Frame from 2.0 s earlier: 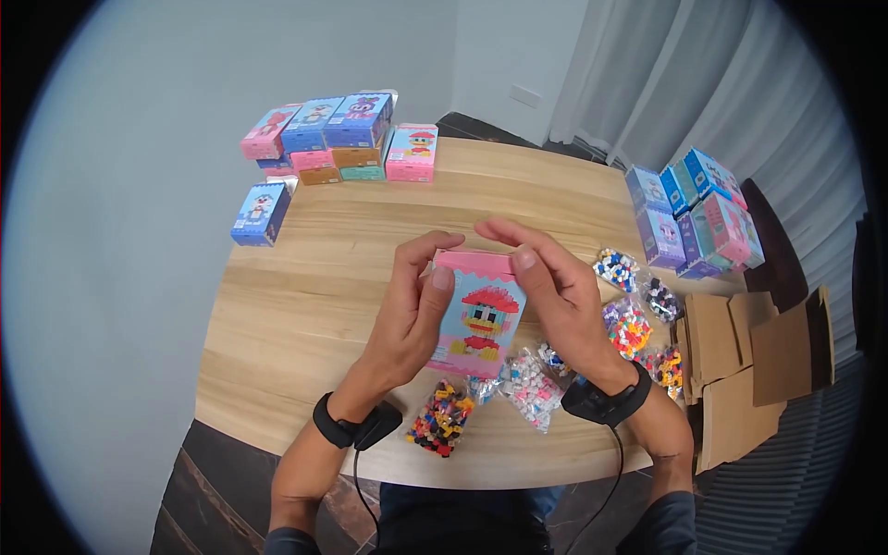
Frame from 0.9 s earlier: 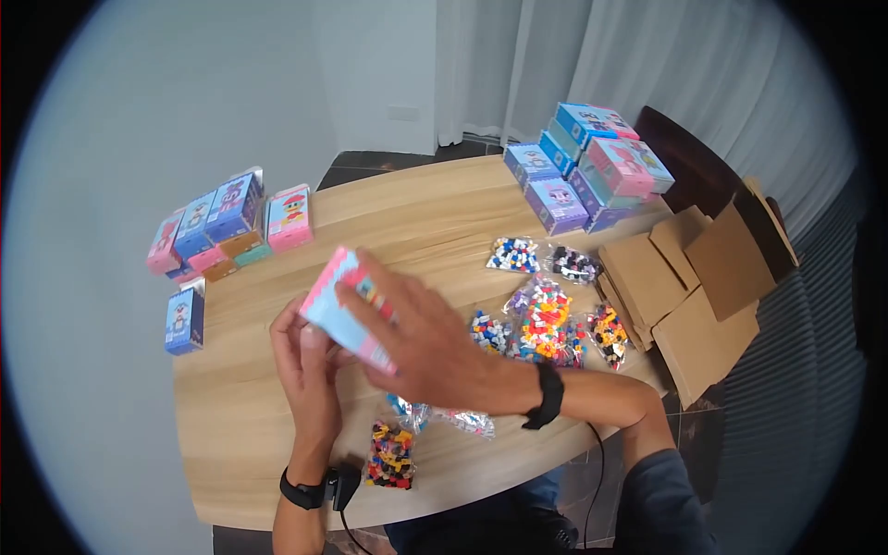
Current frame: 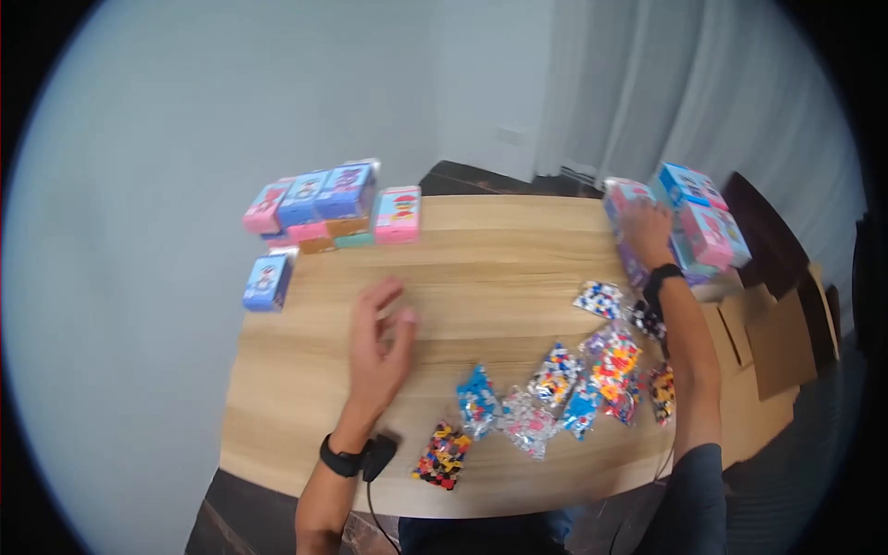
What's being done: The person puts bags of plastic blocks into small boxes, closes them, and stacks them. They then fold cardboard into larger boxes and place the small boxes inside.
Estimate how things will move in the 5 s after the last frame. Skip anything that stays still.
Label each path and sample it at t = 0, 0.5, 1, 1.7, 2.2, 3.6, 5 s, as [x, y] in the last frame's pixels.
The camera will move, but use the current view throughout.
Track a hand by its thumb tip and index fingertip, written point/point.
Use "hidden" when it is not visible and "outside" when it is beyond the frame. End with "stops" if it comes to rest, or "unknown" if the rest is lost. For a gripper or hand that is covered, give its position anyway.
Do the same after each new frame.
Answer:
pink duck box: [629, 201] [625, 201] [526, 259] [526, 322] [534, 327] [628, 201] [628, 209]
blue cartoon box: [268, 282] [268, 282] [268, 282] [268, 282] [268, 282] [268, 282] [462, 341]
left hand: [416, 317]/[407, 285] [403, 313]/[400, 289] [478, 252]/[463, 202] [489, 263]/[510, 258] [513, 283]/[519, 237] [512, 283]/[513, 256] [462, 350]/[434, 285]
right hand: [625, 214]/[634, 201] [623, 210]/[644, 192] [519, 308]/[581, 206] [541, 315]/[558, 256] [548, 309]/[556, 252] [624, 213]/[641, 200] [474, 391]/[469, 349]

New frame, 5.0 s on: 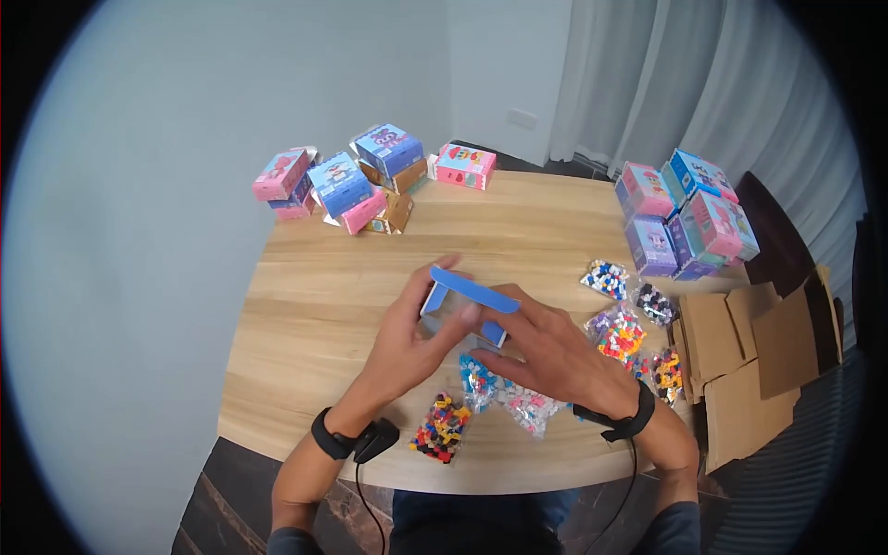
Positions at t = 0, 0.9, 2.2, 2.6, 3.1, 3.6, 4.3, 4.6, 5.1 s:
blue cartoon box: [468, 311] [450, 291] [469, 303] [458, 311] [463, 314] [466, 315] [476, 269] [640, 205] [655, 230]
bag of light blue blocks: [477, 382] [501, 311] [469, 297] hidden hidden hidden hidden hidden hidden
left hand: [467, 314]/[442, 248] [407, 259]/[426, 269] [447, 279]/[456, 254] [416, 274]/[445, 261] [435, 283]/[455, 277] [443, 281]/[456, 278] [434, 271]/[433, 242] [434, 272]/[432, 253] [423, 262]/[414, 241]
right hand: [477, 358]/[475, 313] [486, 349]/[490, 298] [485, 277]/[473, 258] [476, 301]/[457, 267] [478, 297]/[461, 262] [482, 294]/[466, 262] [486, 320]/[489, 252] [631, 235]/[649, 195] [640, 248]/[650, 221]

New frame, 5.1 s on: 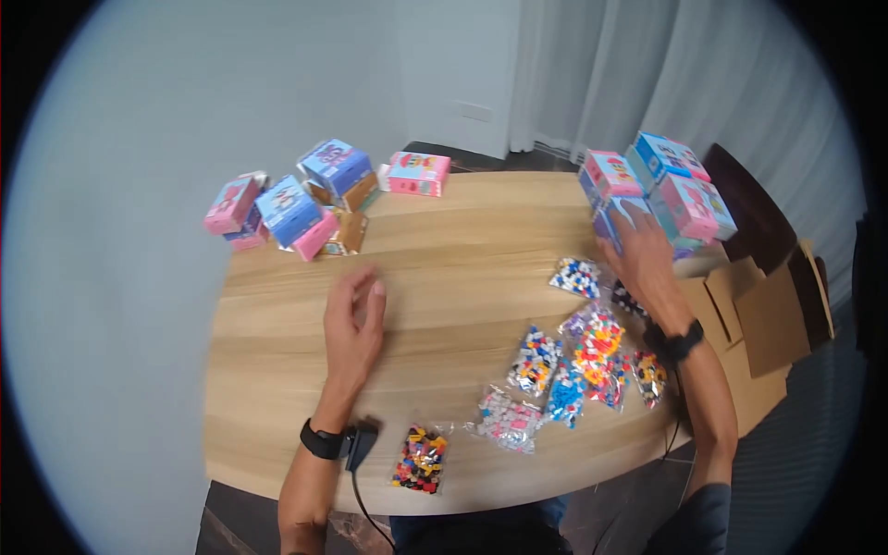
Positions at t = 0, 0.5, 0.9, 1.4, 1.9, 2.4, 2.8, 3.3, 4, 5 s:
pink duck box: [418, 173] [418, 173] [451, 196] [448, 291] [463, 336] [472, 357] [482, 365] [488, 361] [469, 354] [467, 337]
bag of white and blue blocks: [576, 276] [576, 276] [573, 276] [569, 275] [561, 358] [476, 320] [453, 358] [468, 338] [488, 292] [472, 321]
left hand: [378, 287]/[368, 265] [441, 326]/[436, 297] [410, 317]/[398, 289] [442, 333]/[381, 256] [444, 374]/[454, 325] [449, 384]/[433, 320] [440, 391]/[436, 322] [449, 389]/[440, 324] [449, 382]/[431, 317] [449, 360]/[439, 311]
right hand: [610, 243]/[618, 213] [453, 190]/[458, 144] [462, 218]/[479, 181] [562, 269]/[566, 226] [558, 390]/[557, 327] [489, 325]/[485, 290] [466, 360]/[454, 319] [480, 327]/[479, 309] [500, 287]/[507, 276] [496, 325]/[481, 294]

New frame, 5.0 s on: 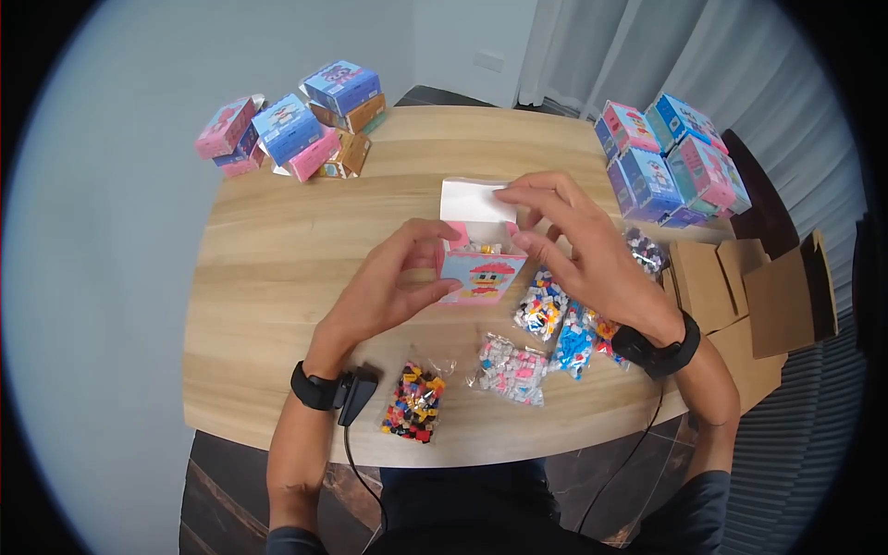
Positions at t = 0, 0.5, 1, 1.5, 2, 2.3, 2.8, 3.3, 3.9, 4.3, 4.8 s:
pink duck box: [481, 259] [463, 261] [467, 269] [463, 257] [598, 101] [632, 116] [643, 122] stops
purple bunny box: [341, 86] [341, 86] [341, 86] [341, 86] [341, 86] [341, 86] [341, 86] [349, 90] [557, 226] [478, 253] [443, 248]
left hand: [455, 289]/[449, 231] [454, 264]/[433, 199] [440, 244]/[456, 228] [440, 257]/[451, 224] [393, 216]/[390, 185] [401, 227]/[403, 215] [391, 75]/[346, 37] [384, 108]/[362, 75] [539, 293]/[566, 238] [448, 234]/[453, 229] [415, 216]/[418, 233]
right hand: [515, 248]/[501, 212] [499, 247]/[492, 220] [492, 248]/[485, 228] [493, 271]/[499, 195] [587, 137]/[614, 86] [629, 127]/[646, 112] [592, 169]/[598, 130] [630, 334]/[637, 301] [548, 264]/[579, 169] [485, 252]/[483, 207] [632, 254]/[628, 222]

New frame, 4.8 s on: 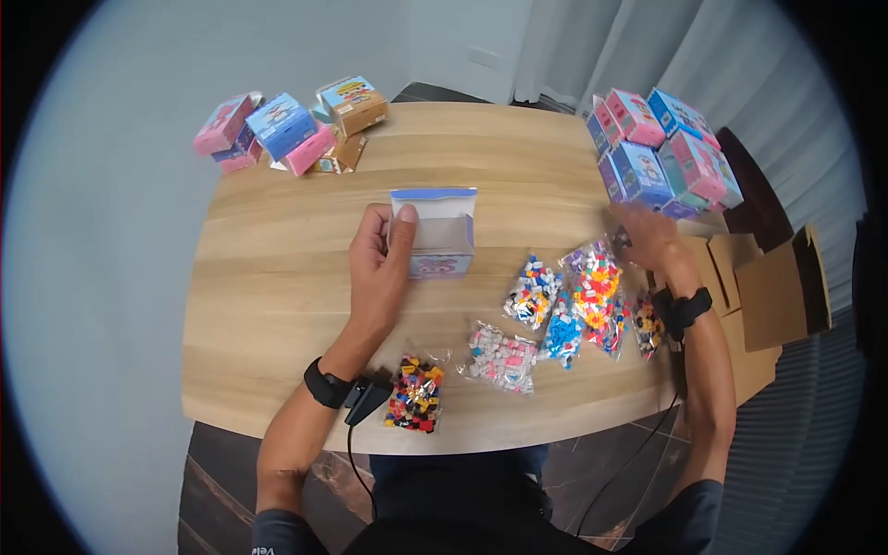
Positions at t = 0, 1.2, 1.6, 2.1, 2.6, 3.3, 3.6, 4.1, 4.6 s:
purple bunny box: [433, 237] [446, 254] [451, 250] [445, 255] [447, 254] [535, 167] [651, 158] [658, 167] [658, 167]
bag of black and white blocks: [627, 239] [427, 246] [437, 248] hidden hidden hidden hidden hidden hidden
left hand: [406, 207]/[410, 223] [379, 216]/[426, 211] [414, 223]/[433, 209] [418, 229]/[436, 205] [428, 233]/[443, 224] [406, 212]/[413, 177] [412, 223]/[419, 206] [382, 118]/[373, 97] [400, 98]/[375, 60]
right hand: [622, 246]/[619, 215] [472, 205]/[470, 182] [478, 223]/[465, 207] [471, 244]/[448, 218] [471, 243]/[454, 217] [520, 219]/[543, 145] [644, 169]/[656, 145] [586, 276]/[593, 239] [588, 346]/[594, 314]

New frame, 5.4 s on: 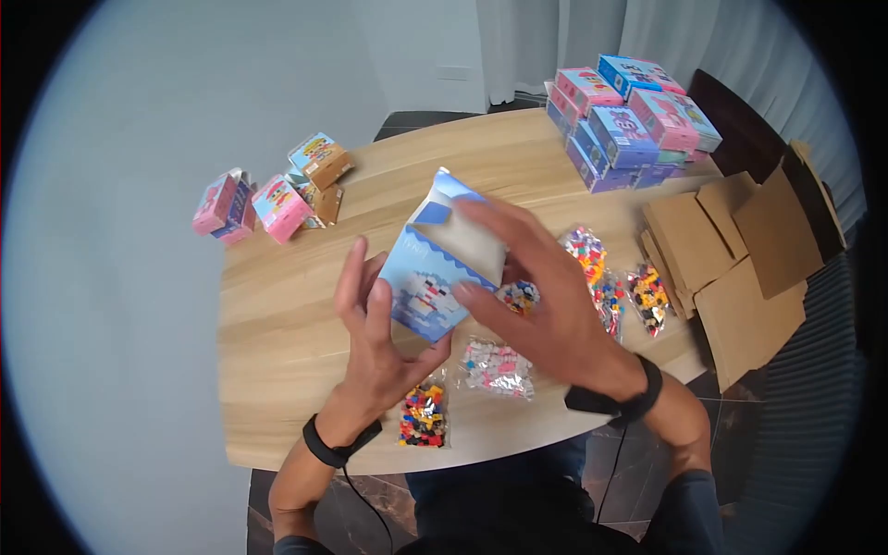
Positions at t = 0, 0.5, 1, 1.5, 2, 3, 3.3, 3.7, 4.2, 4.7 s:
blue cartoon box: [438, 264] [426, 267] [444, 281] [447, 284] [450, 285] [433, 302] [431, 305] [406, 275] [532, 58] [580, 71]
bag of red, yellow and white blocks: [586, 255] [586, 255] [556, 262] [435, 255] [428, 286] hidden hidden hidden hidden hidden
left hand: [448, 327]/[388, 275] [428, 309]/[399, 260] [424, 317]/[387, 265] [429, 326]/[384, 267] [424, 319]/[391, 262] [385, 299]/[407, 271] [397, 324]/[408, 294] [368, 269]/[366, 248] [364, 264]/[369, 243] [363, 261]/[366, 249]
right hand: [466, 301]/[465, 202] [471, 295]/[467, 264] [574, 265]/[572, 231] [465, 232]/[443, 219] [456, 234]/[442, 209] [441, 294]/[419, 268] [449, 323]/[408, 285] [422, 308]/[407, 236] [524, 76]/[538, 39] [575, 74]/[590, 57]

